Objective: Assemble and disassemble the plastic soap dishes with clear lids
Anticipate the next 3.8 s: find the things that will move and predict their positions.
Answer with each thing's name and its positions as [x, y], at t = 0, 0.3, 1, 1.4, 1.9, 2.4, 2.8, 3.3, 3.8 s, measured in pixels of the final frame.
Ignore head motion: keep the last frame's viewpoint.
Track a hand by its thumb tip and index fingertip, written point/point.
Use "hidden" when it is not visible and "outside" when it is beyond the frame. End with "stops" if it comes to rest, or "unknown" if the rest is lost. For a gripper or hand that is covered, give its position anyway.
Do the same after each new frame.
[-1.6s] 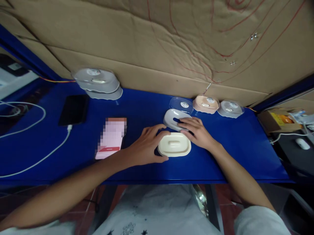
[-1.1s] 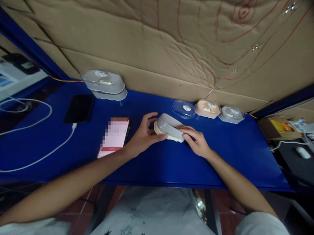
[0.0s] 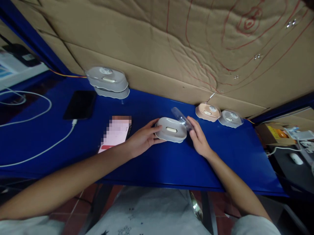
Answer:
grey slotted soap dish tray: [171, 130] [171, 131] [183, 138] [242, 144] [242, 125] [219, 116] stops
cream soap dish base: [171, 131] [172, 132] [184, 139] hidden hidden hidden hidden hidden hidden
clear lid with sticker: [182, 119] [174, 127] [185, 135] [244, 141] [243, 123] [220, 113] stops
peach slotted soap dish tray: [208, 113] [208, 113] [208, 113] [208, 113] [208, 113] [173, 107] [172, 139] [174, 139] [184, 123]
clear lid with sticker: [209, 110] [209, 110] [209, 110] [209, 110] [209, 110] [173, 103] [173, 133] [178, 119] [181, 113]
grey slotted soap dish tray: [230, 119] [230, 119] [230, 119] [230, 119] [230, 119] [199, 110] [197, 110] stops
clear lid with sticker: [231, 117] [231, 117] [231, 117] [231, 117] [231, 117] [200, 107] [197, 107] stops
left hand: [164, 126]/[165, 119] [162, 123]/[163, 118] [168, 131]/[173, 129] [170, 138]/[173, 139] [170, 137]/[173, 138] [168, 137]/[172, 137] [170, 148]/[170, 122] [169, 151]/[171, 126] [167, 152]/[167, 120]
right hand: [190, 130]/[188, 117] [181, 141]/[178, 127] [187, 153]/[185, 138] [245, 152]/[249, 143] [248, 131]/[245, 123] [184, 114]/[185, 101] [176, 148]/[173, 132] [185, 135]/[180, 129] [189, 130]/[185, 133]

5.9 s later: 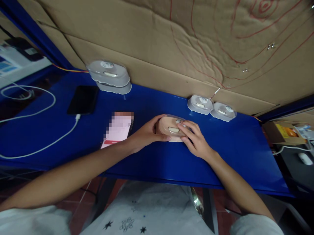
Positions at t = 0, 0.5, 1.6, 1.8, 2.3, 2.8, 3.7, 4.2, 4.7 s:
peach slotted soap dish tray: [172, 129] [172, 130] [243, 121] [245, 118] [248, 119] stops
clear lid with sticker: [174, 124] [174, 126] [245, 118] [246, 115] [250, 116] stops
grey slotted soap dish tray: [200, 105] [200, 105] [200, 105] [195, 105] [173, 127] [174, 128] stops
clear lid with sticker: [201, 102] [201, 102] [201, 102] [196, 101] [174, 123] [175, 125] [178, 127] stops
left hand: [171, 139]/[171, 116] [168, 124]/[170, 117] [171, 130]/[172, 129] [172, 130]/[173, 130] [169, 135]/[173, 123] [169, 140]/[172, 123] [170, 141]/[174, 125] stops
right hand: [182, 139]/[179, 125] [180, 141]/[176, 129] [248, 127]/[247, 119] [232, 111]/[231, 104] [193, 121]/[187, 112] [200, 110]/[200, 107] [199, 93]/[195, 101] [192, 97]/[194, 95] [191, 100]/[191, 101]

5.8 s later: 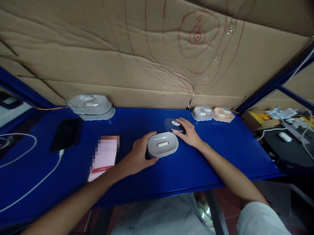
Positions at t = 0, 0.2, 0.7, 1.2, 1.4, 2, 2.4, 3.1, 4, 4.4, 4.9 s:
grey slotted soap dish tray: [162, 144] [162, 145] [160, 144] [167, 132] [167, 132] [160, 131] [157, 140] stops
cream soap dish base: [163, 145] [162, 146] [161, 154] [158, 158] [159, 157] [151, 139] [158, 141] [156, 139] [156, 140] [156, 141] hidden
clear lid with sticker: [174, 125] [176, 123] [181, 117] [181, 117] [181, 117] [181, 117] [181, 117] [171, 123] [157, 136] [156, 137] [158, 138]
left hand: [157, 157]/[155, 134] [155, 158]/[156, 135] [156, 156]/[154, 132] [146, 168]/[157, 147] [150, 167]/[159, 146] [152, 146]/[144, 124] [148, 138]/[149, 128] [148, 139]/[148, 128] [147, 133]/[151, 129] stops
right hand: [173, 132]/[174, 120] [172, 136]/[171, 123] [166, 151]/[160, 141] [171, 141]/[166, 130] [173, 137]/[166, 130] [169, 142]/[163, 133] [171, 140]/[164, 131] [177, 131]/[173, 120] [164, 150]/[159, 134] [164, 150]/[157, 136] [165, 150]/[155, 143]

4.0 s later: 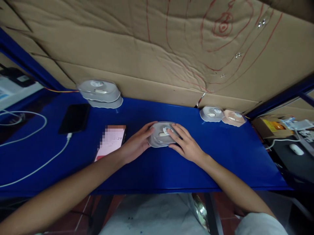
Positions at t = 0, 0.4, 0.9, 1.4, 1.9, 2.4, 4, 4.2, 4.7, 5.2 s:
grey slotted soap dish tray: [211, 115] [211, 115] [211, 115] [211, 115] [211, 115] [211, 115] [211, 115] [211, 115] [174, 111] [133, 106]
clear lid with sticker: [212, 112] [212, 112] [212, 112] [212, 112] [212, 112] [212, 112] [212, 112] [212, 112] [174, 107] [133, 103]
peach slotted soap dish tray: [234, 118] [234, 118] [234, 118] [234, 118] [234, 118] [234, 118] [234, 118] [234, 118] [197, 111] [162, 107]
clear lid with sticker: [235, 116] [235, 116] [235, 116] [235, 116] [235, 116] [235, 116] [235, 116] [235, 116] [199, 108] [162, 104]
grey slotted soap dish tray: [162, 135] [161, 135] [163, 136] [163, 139] [164, 138] [163, 140] hidden [245, 125] [217, 117] [186, 110]
clear lid with sticker: [164, 132] [163, 132] [165, 133] [164, 136] [166, 136] [165, 138] hidden [246, 123] [218, 114] [186, 106]
left hand: [155, 128]/[158, 123] [155, 128]/[158, 123] [156, 127]/[159, 125] [153, 126]/[160, 127] [152, 126]/[161, 126] [152, 126]/[160, 126] [161, 136]/[165, 140] stops
right hand: [169, 146]/[167, 130] [169, 146]/[165, 131] [170, 146]/[160, 138] [172, 147]/[160, 144] [169, 150]/[161, 140] [169, 152]/[160, 146] unknown

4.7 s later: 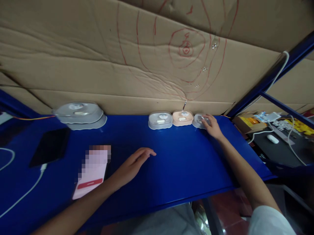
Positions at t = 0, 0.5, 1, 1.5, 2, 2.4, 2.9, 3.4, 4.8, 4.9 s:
grey slotted soap dish tray: [160, 121] [117, 124] [109, 125] [103, 129] [101, 130] [100, 130] [112, 132] [126, 131] [155, 154] [153, 156]
clear lid with sticker: [160, 118] [117, 120] [109, 121] [103, 125] [101, 126] [100, 127] [112, 128] [127, 128] [154, 146] [155, 143]
peach slotted soap dish tray: [183, 119] [147, 120] [141, 121] [137, 124] [136, 125] [136, 125] [147, 128] [158, 131] [168, 120] [168, 120]
clear lid with sticker: [183, 116] [147, 117] [141, 118] [137, 120] [136, 122] [135, 121] [147, 124] [158, 128] [168, 117] [168, 117]
grey slotted soap dish tray: [202, 121] [172, 119] [167, 120] [163, 120] [162, 121] [161, 122] [172, 128] [181, 126] [191, 124] [191, 124]
clear lid with sticker: [202, 119] [172, 116] [167, 116] [163, 117] [162, 118] [161, 119] [172, 125] [182, 123] [191, 121] [191, 121]
stack of grey lidded soap dishes: [80, 116] [80, 116] [73, 114] [68, 115] stops
left hand: [150, 151]/[156, 155] [149, 151]/[155, 154] [152, 155]/[156, 157] [153, 157]/[157, 158] [153, 157]/[157, 158] [140, 143]/[139, 130] [146, 140]/[145, 125] [150, 143]/[151, 128] [150, 167]/[150, 137] [147, 169]/[149, 138]
right hand: [202, 120]/[202, 117] [190, 112]/[182, 115] [180, 106]/[179, 115] [171, 108]/[174, 116] [173, 109]/[172, 117] [168, 128]/[167, 117] [173, 137]/[174, 124] [177, 134]/[177, 122] [165, 153]/[159, 142] [165, 150]/[160, 140]

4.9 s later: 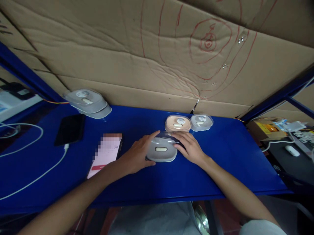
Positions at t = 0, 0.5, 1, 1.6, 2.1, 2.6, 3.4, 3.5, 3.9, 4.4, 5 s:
grey slotted soap dish tray: [161, 150] [162, 150] [164, 146] [170, 135] [168, 138] [168, 138] [177, 142] [180, 140] [165, 138] [157, 139] [149, 130]
cream soap dish base: [161, 150] [162, 154] [164, 157] [165, 164] [169, 168] [162, 189] [167, 164] [167, 155] [157, 148] [156, 140] [148, 132]
clear lid with sticker: [166, 137] [169, 131] [169, 131] [169, 131] [168, 128] [165, 127] [163, 125] [163, 125] [163, 125] [161, 125] [180, 126]
left hand: [154, 162]/[159, 132] [160, 163]/[161, 132] [159, 160]/[159, 130] [155, 172]/[161, 144] [163, 175]/[167, 155] [156, 185]/[160, 172] [161, 164]/[162, 154] [160, 158]/[161, 147] [155, 136]/[158, 136] [145, 128]/[151, 128] [139, 124]/[145, 122]
right hand: [173, 146]/[169, 135] [166, 164]/[160, 151] [169, 156]/[165, 149] [173, 149]/[169, 142] [179, 139]/[174, 130] [177, 139]/[172, 129] [182, 148]/[179, 146] [187, 137]/[186, 143] [175, 150]/[170, 143] [176, 144]/[169, 132] [187, 133]/[185, 122]

